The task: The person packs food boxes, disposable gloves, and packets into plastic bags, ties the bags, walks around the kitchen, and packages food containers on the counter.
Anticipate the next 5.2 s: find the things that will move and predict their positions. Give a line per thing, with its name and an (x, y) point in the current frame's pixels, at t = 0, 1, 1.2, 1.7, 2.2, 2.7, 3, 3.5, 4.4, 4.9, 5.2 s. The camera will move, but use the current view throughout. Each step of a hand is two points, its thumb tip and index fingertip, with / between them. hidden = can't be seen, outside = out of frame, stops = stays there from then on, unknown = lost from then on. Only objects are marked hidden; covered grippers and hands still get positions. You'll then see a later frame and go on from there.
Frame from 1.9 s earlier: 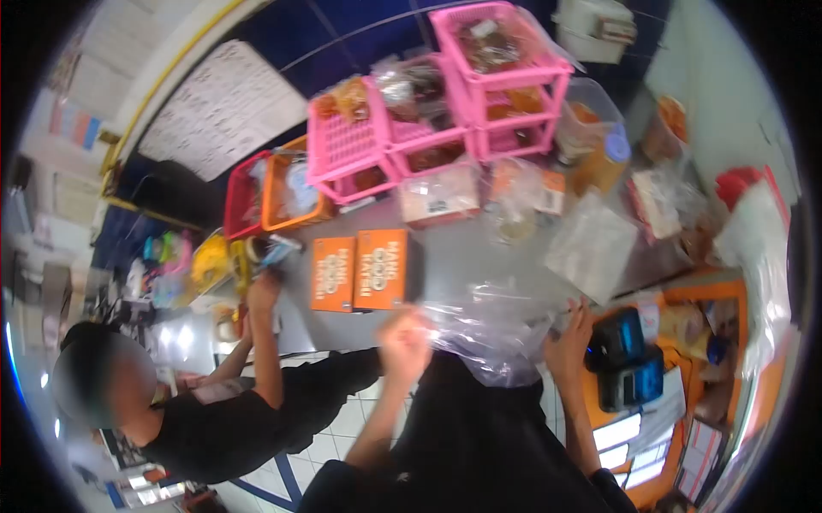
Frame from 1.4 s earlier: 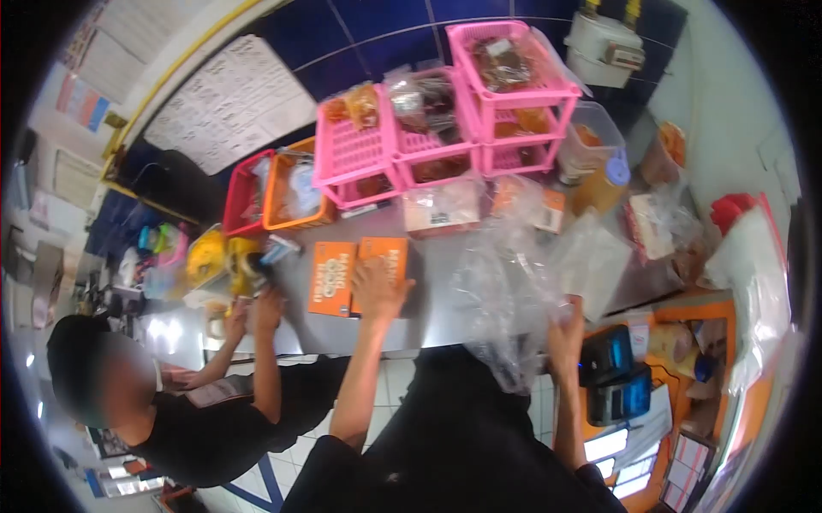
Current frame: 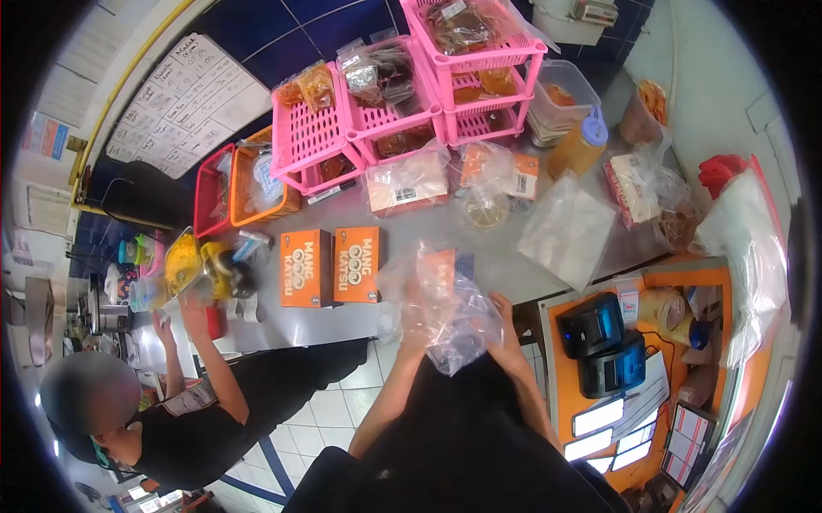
clear plastic carrier bag: (447, 312) (460, 294) (467, 293) (475, 300) (462, 303) (461, 296) (467, 294) (438, 305) (441, 291) (436, 318) (419, 314)
orange Mang Katsu box: (357, 265) (357, 265) (355, 261) (353, 259) (479, 292) stops
orange Mang Katsu box: (304, 268) (304, 268) (304, 268) (304, 268) (304, 268) (304, 268) (304, 268) (304, 268) (441, 347) (427, 280) (427, 290)
left hand: (447, 297)/(443, 272) (371, 285)/(371, 281) (370, 257)/(350, 251) (376, 262)/(334, 218) (491, 284)/(469, 250) (403, 307)/(386, 279) (460, 288)/(440, 260) (446, 333)/(451, 317) (439, 378)/(457, 299) (459, 290)/(412, 251) (390, 338)/(365, 310)
right hand: (478, 324)/(488, 302) (533, 294)/(522, 287) (554, 282)/(542, 280) (536, 282)/(531, 289) (495, 374)/(478, 341) (567, 277)/(554, 280) (553, 252)/(526, 258) (518, 241)/(520, 221) (541, 298)/(532, 297) (546, 325)/(540, 308) (572, 289)/(568, 279)

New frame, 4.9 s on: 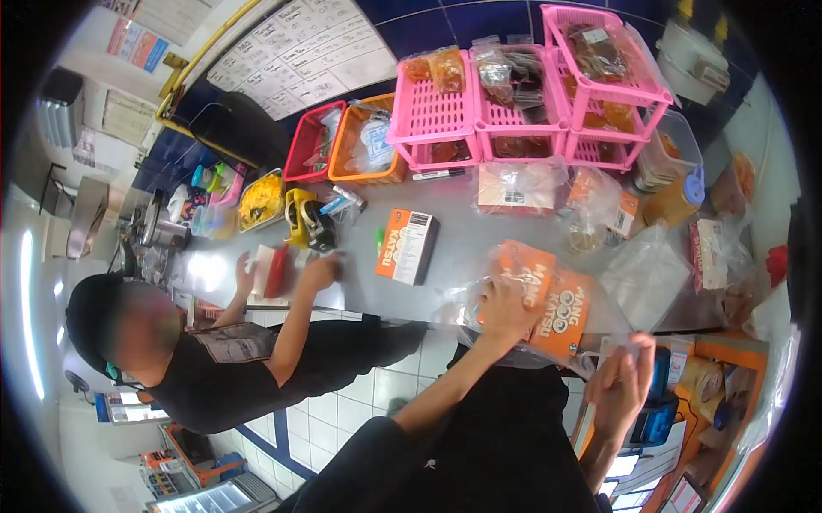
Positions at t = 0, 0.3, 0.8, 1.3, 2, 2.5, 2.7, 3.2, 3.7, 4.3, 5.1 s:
clear plastic carrier bag: (539, 321) (516, 314) (497, 309) (523, 313) (561, 332) (539, 331) (541, 329) (538, 330) (558, 323) (549, 308) (429, 262)
orange Mang Katsu box: (520, 285) (519, 294) (519, 294) (519, 294) (519, 294) (519, 294) (515, 289) (507, 300) (488, 291) stops
orange Mang Katsu box with receipt: (406, 246) (406, 246) (408, 242) (426, 247) (584, 318) (565, 324) (498, 271) stops
left hand: (547, 303)/(517, 252) (477, 329)/(460, 296) (417, 248)/(394, 220) (432, 279)/(407, 196) (593, 353)/(586, 300) (561, 346)/(563, 300) (539, 340)/(549, 304) (514, 316)/(489, 280) (500, 315)/(486, 292) (501, 356)/(476, 356) (397, 387)/(399, 369)
right hand: (632, 352)/(630, 336) (654, 328)/(653, 318) (647, 336)/(645, 331) (640, 340)/(638, 335) (632, 382)/(636, 371) (636, 366)/(637, 358) (633, 372)/(636, 363) (625, 377)/(630, 369) (630, 359)/(645, 333) (606, 277)/(612, 294) (531, 275)/(540, 300)

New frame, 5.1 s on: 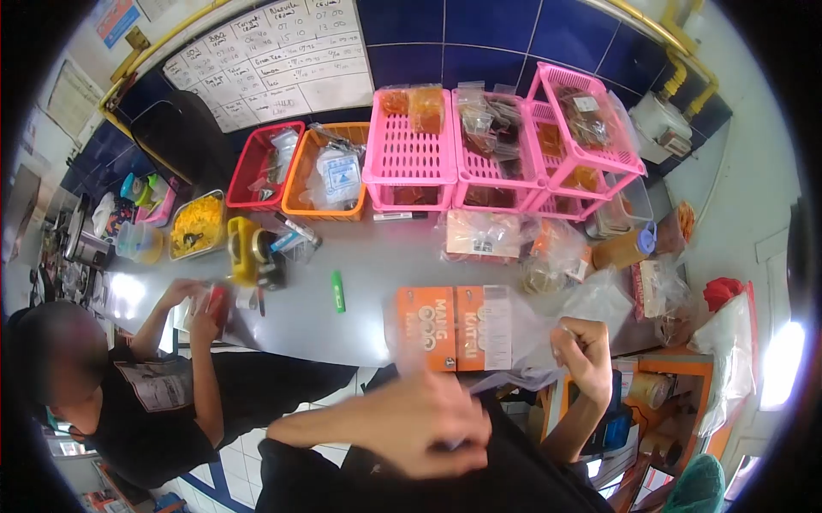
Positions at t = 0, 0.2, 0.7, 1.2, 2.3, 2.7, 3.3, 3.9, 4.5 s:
clear disposable glove: hidden hidden (314, 196) (310, 183) (280, 169) (312, 190) (547, 314) (537, 346) hidden
left hand: (476, 461)/(473, 445) (406, 348)/(406, 297) (397, 275)/(418, 286) (335, 182)/(324, 176) (267, 147)/(271, 157) (323, 191)/(311, 196) (533, 339)/(534, 333) (532, 354)/(528, 352) (473, 348)/(470, 342)
right hand: (556, 340)/(560, 359) (545, 363)/(560, 347) (554, 323)/(552, 334) (546, 330)/(565, 304) (553, 307)/(557, 295) (549, 303)/(551, 292) (555, 325)/(547, 327) (592, 320)/(584, 322) (596, 340)/(608, 320)

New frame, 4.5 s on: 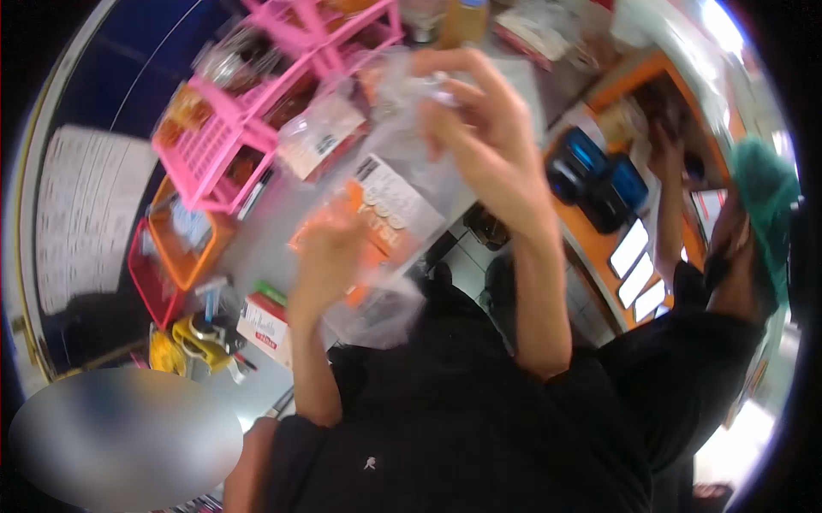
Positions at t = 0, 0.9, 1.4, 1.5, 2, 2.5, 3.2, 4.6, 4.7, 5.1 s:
clear plastic carrier bag: (383, 231) (356, 229) stops
purple storage bin lid: hidden hidden (377, 202) (377, 202) (370, 195) (383, 196) (402, 202) (408, 212) (421, 223) hidden
red pack of disposable gloves: hidden hidden hidden hidden hidden hidden (372, 203) (440, 288) (456, 294) (439, 351)
left hand: (356, 247)/(355, 243) (410, 345)/(403, 345) (366, 239)/(369, 242) (367, 230)/(373, 231) (357, 225)/(361, 223) (350, 225)/(353, 221) (340, 234)/(341, 229) (427, 295)/(426, 290) (442, 306)/(440, 301) (412, 351)/(418, 347)
right hand: (431, 112)/(416, 77) (460, 329)/(471, 326) (448, 349)/(468, 339) (451, 349)/(471, 340) (442, 325)/(451, 313) (387, 214)/(395, 201) (389, 231)/(382, 219) (398, 238)/(398, 225) (424, 257)/(425, 246) (461, 335)/(472, 319)

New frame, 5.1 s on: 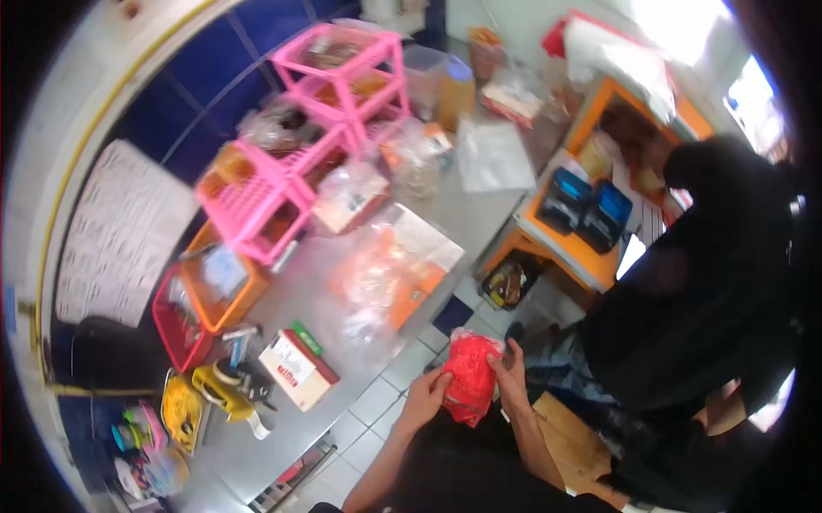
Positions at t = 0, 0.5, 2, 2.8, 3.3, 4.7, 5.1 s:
red pack of disposable gloves: (471, 376) (392, 391) (311, 303) (291, 357) (296, 357) (316, 350) (307, 342)
left hand: (445, 375)/(450, 374) (350, 377)/(354, 374) (266, 256)/(256, 258) (274, 324)/(257, 305) (270, 336)/(251, 314) (227, 315)/(219, 311) (285, 322)/(273, 316)
right hand: (491, 356)/(499, 344) (405, 343)/(393, 336) (282, 285)/(293, 239) (275, 316)/(278, 296) (286, 307)/(284, 299) (303, 324)/(310, 316) (296, 323)/(306, 311)

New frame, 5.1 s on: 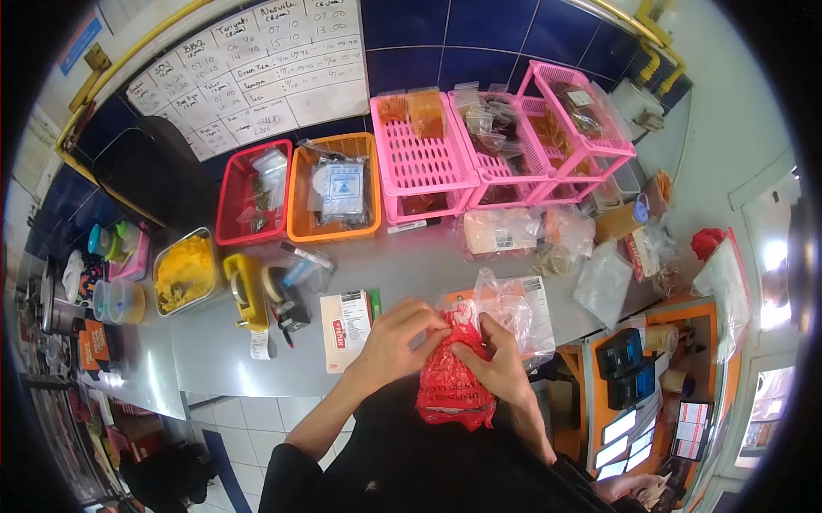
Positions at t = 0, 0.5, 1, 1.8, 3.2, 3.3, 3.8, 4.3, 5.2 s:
red pack of disposable gloves: (456, 369) (444, 364) (447, 371) (434, 382) (406, 337) (403, 336) (394, 332) (386, 327) (324, 359)
clear disposable glove: hidden hidden hidden hidden (390, 297) (387, 296) (364, 292) (359, 287) hidden
left hand: (444, 337)/(441, 327) (402, 288)/(398, 290) (392, 307)/(395, 316) (423, 392)/(428, 368) (390, 313)/(381, 292) (387, 308)/(378, 286) (361, 297)/(349, 279) (356, 300)/(344, 275) (330, 281)/(333, 269)
right hand: (454, 345)/(468, 341) (460, 354)/(461, 338) (468, 362)/(465, 340) (449, 378)/(441, 361) (409, 306)/(405, 286) (410, 309)/(402, 290) (394, 309)/(386, 298) (391, 291)/(389, 288) (377, 329)/(363, 305)

